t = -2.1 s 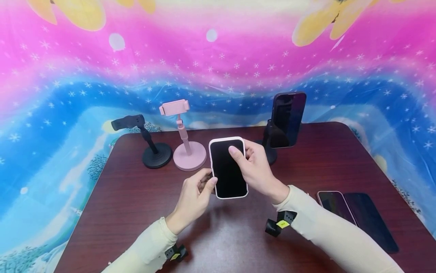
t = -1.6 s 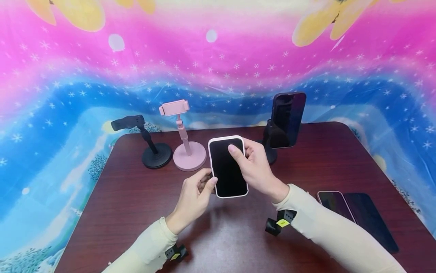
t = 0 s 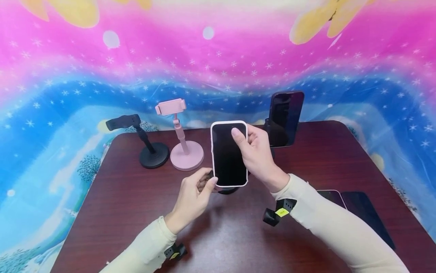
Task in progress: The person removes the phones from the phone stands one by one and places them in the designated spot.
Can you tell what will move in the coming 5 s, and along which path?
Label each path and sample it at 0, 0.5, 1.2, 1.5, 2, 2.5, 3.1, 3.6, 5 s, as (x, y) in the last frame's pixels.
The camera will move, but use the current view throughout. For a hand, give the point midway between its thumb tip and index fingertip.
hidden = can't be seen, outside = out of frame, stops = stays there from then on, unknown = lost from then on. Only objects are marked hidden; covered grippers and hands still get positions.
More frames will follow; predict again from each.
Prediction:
phone in white case: (229, 154) (241, 139) (241, 137) (241, 139) (242, 140) (243, 139) (249, 141) (252, 147) (281, 172)
black phone stand with hinged clamp: (228, 190) (231, 181) (231, 180) (231, 181) (232, 181) (232, 181) (228, 180) (227, 171) (222, 147)
left hand: (221, 177) (222, 180) (224, 178) (225, 177) (227, 174) (227, 174) (227, 171) (222, 164) (217, 137)
right hand: (232, 130) (246, 112) (246, 112) (245, 113) (245, 114) (247, 113) (253, 114) (256, 121) (285, 152)

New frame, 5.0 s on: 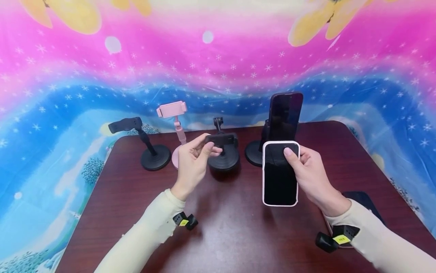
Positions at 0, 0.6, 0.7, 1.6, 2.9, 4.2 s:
phone in white case: (281, 173) (294, 187) (296, 188) (308, 198) (310, 215) (310, 216)
left hand: (217, 139) (215, 135) (214, 134) (215, 129) (216, 132) (219, 137)
right hand: (285, 153) (296, 166) (298, 168) (309, 179) (305, 195) (306, 199)

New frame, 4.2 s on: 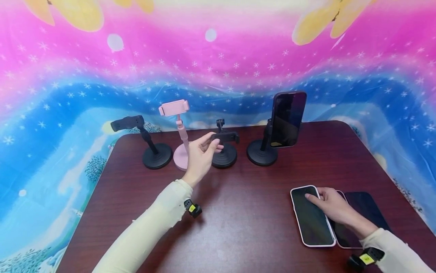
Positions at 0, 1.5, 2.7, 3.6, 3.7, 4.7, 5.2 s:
left hand: (221, 136) (221, 137) (222, 139) (220, 140) (219, 141) (222, 160) (229, 168)
right hand: (309, 199) (317, 204) (318, 206) (314, 201) (314, 200) (299, 198) (297, 197)

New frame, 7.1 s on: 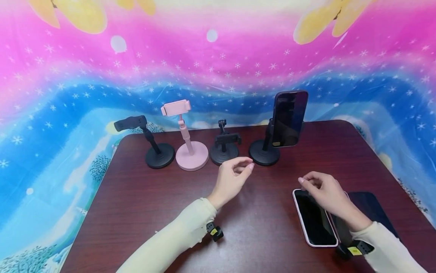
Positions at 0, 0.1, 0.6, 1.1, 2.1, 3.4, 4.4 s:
phone in dark case: (290, 119) (290, 119) (290, 119) (290, 119) (290, 119) (284, 122) (267, 134)
black round-base phone stand: (266, 144) (266, 144) (266, 144) (266, 144) (266, 144) (277, 154) (257, 175)
left hand: (256, 163) (257, 163) (262, 157) (268, 149) (274, 126) (272, 128) (254, 143)
right hand: (303, 181) (304, 179) (306, 168) (307, 150) (302, 125) (301, 127) (283, 142)

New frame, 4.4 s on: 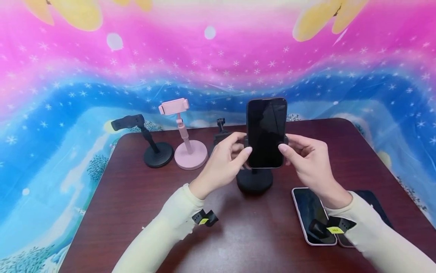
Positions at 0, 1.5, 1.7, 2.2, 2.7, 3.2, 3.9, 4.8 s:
phone in dark case: (266, 133) (223, 146) (221, 147) (224, 150) (226, 156) stops
black round-base phone stand: (255, 175) (222, 185) (221, 186) (222, 187) (223, 190) stops
left hand: (253, 143) (212, 157) (210, 158) (214, 160) (215, 164) (216, 166) stops
right hand: (282, 141) (240, 152) (238, 153) (240, 156) (241, 162) (241, 165) (240, 152) (223, 139)

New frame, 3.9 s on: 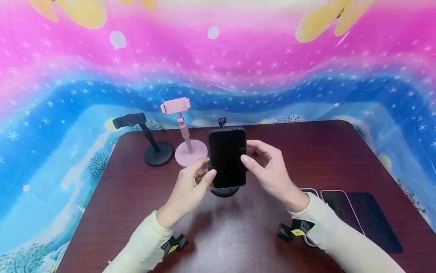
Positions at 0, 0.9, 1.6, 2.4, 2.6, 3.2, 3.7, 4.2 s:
right hand: (242, 151) (225, 138) stops

